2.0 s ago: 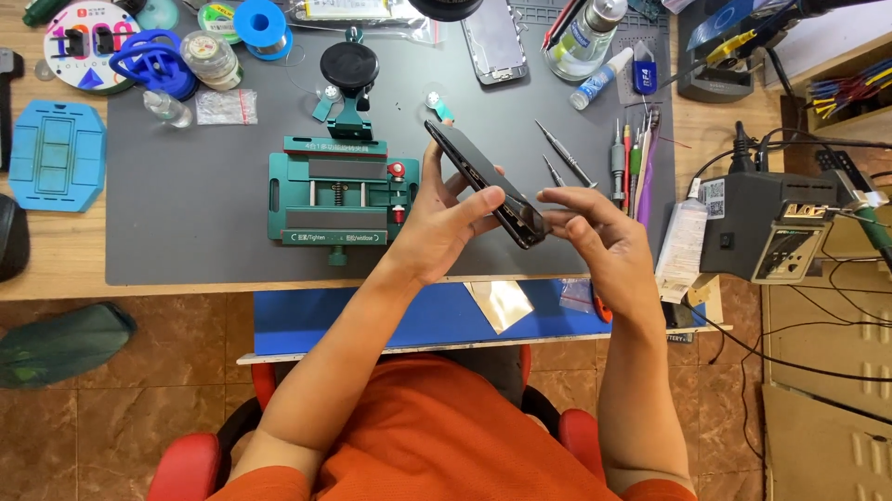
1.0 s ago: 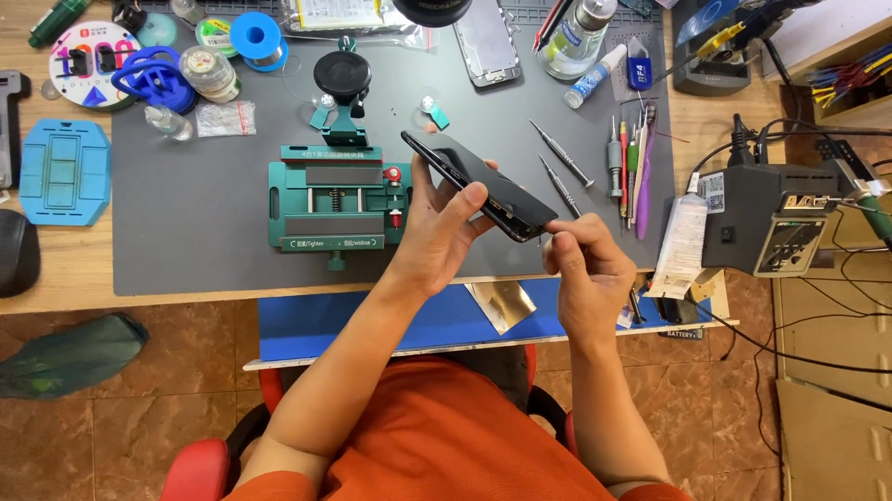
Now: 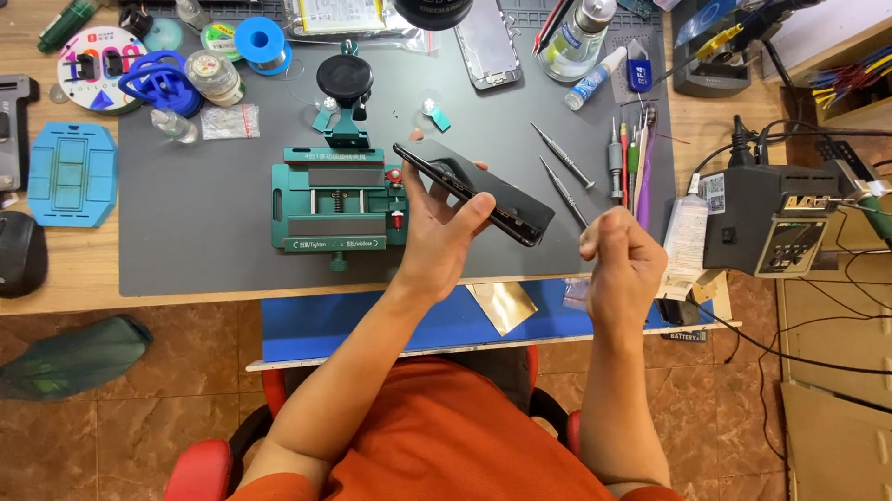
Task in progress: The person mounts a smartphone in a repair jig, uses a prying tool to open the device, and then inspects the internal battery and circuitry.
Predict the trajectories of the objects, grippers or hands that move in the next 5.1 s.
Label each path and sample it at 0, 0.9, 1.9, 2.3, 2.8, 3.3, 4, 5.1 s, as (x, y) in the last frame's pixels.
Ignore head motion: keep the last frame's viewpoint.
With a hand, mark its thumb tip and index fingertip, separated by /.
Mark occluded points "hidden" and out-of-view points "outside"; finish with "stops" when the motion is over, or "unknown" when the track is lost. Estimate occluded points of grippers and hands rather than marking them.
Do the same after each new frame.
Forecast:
black smartphone: (474, 191) (491, 198) (489, 195) (486, 195) (486, 194) (485, 195) (493, 193) (491, 212)
left hand: (493, 200)/(417, 136) (519, 236)/(437, 127) (519, 236)/(446, 123) (510, 242)/(450, 129) (512, 246)/(456, 126) (514, 237)/(451, 125) (517, 249)/(441, 128) (505, 271)/(461, 173)
right hand: (613, 213)/(591, 252) (523, 252)/(524, 207) (522, 250)/(521, 204) (503, 252)/(507, 193) (498, 254)/(504, 190) (509, 238)/(505, 191) (551, 214)/(524, 195) (534, 222)/(536, 217)

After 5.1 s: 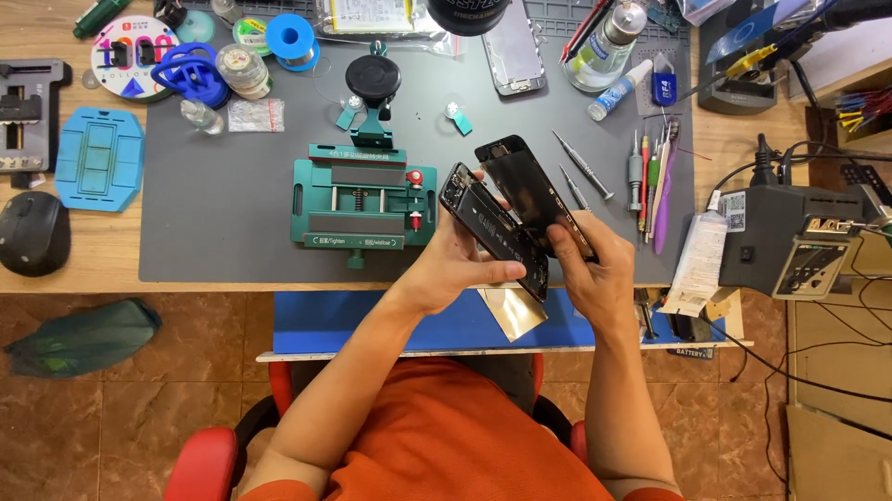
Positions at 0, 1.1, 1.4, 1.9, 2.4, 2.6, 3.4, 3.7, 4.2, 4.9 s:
black smartphone: (511, 217) (478, 217) (354, 251) (284, 244) (340, 171) (343, 182) (351, 183) (350, 182) (339, 179) (339, 184)
left hand: (523, 277)/(484, 177) (470, 270)/(483, 216) (379, 254)/(391, 200) (295, 240)/(306, 195) (278, 192)/(231, 134) (303, 231)/(246, 166) (319, 225)/(290, 178) (317, 222)/(289, 177) (303, 222)/(261, 180) (343, 258)/(385, 266)
right hand: (554, 229)/(556, 225) (535, 228)/(538, 224) (403, 297)/(400, 243) (368, 265)/(349, 234) (421, 170)/(412, 151) (419, 171)/(413, 156) (416, 151)/(419, 150) (414, 151)/(417, 152) (405, 150)/(409, 151) (400, 148)/(407, 157)

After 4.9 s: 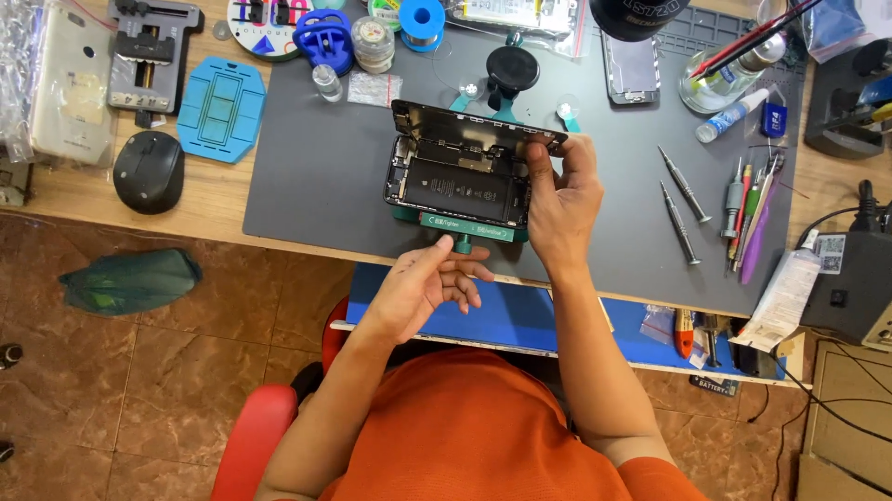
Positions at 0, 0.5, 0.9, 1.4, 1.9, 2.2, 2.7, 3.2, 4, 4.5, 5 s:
left hand: (452, 240)/(484, 253) (463, 245)/(475, 251) (467, 250)/(471, 254) (452, 246)/(486, 253) (458, 247)/(481, 253) (451, 244)/(491, 256) (456, 249)/(480, 252) (464, 245)/(468, 255) (456, 242)/(487, 255) (474, 248)/(455, 260) (416, 132)/(371, 67)

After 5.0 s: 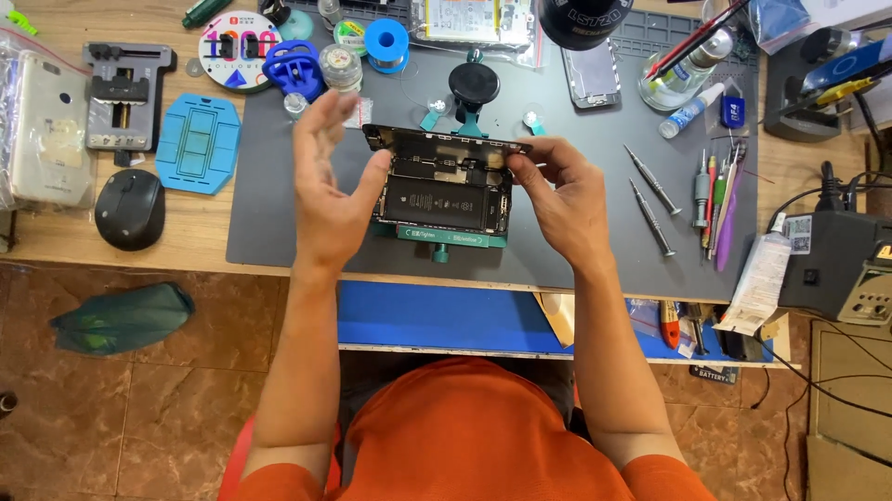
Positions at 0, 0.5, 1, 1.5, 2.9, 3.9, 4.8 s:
black smartphone: (443, 178) (444, 170) (440, 168) (441, 169) (442, 186) (436, 192) (433, 195)
small suction cup with teal tab: (534, 124) (534, 124) (534, 124) (534, 124) (534, 124) (535, 127) (477, 145)
left hand: (384, 152)/(335, 95) (398, 137)/(395, 110) (397, 139)/(395, 120) (396, 136)/(394, 120) (409, 186)/(401, 185) (403, 192)/(400, 183) (394, 224)/(387, 147)
right hand: (512, 159)/(514, 151) (509, 203)/(511, 195) (526, 181)/(519, 197) (532, 216)/(536, 235) (552, 202)/(576, 222) (538, 114)/(544, 102) (486, 144)/(481, 128)

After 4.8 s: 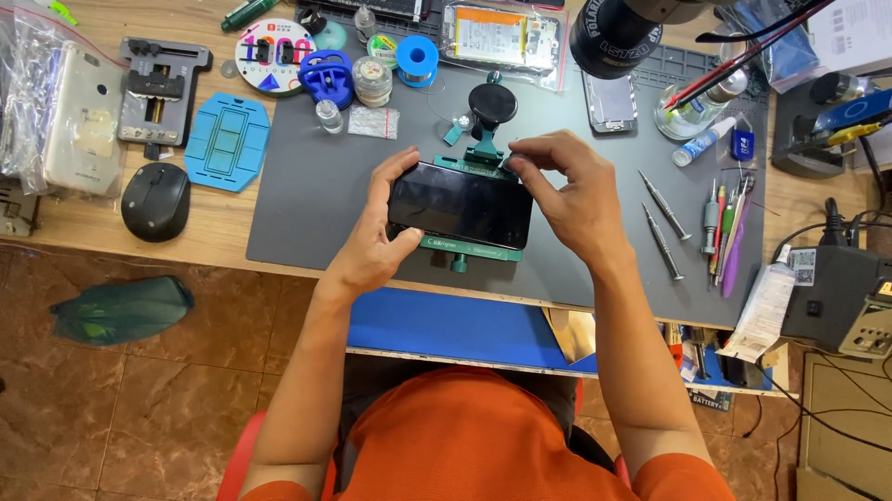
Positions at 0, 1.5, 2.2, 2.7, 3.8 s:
small suction cup with teal tab: (457, 129) (458, 112) (462, 146) (460, 150) (453, 155)
left hand: (417, 232)/(417, 156) (456, 108)/(453, 105) (453, 144)/(459, 125) (453, 151)/(456, 137) (416, 216)/(416, 160)
right hand: (513, 160)/(510, 145) (587, 211)/(592, 219) (606, 208)/(606, 218) (606, 207)/(608, 202) (523, 234)/(532, 190)

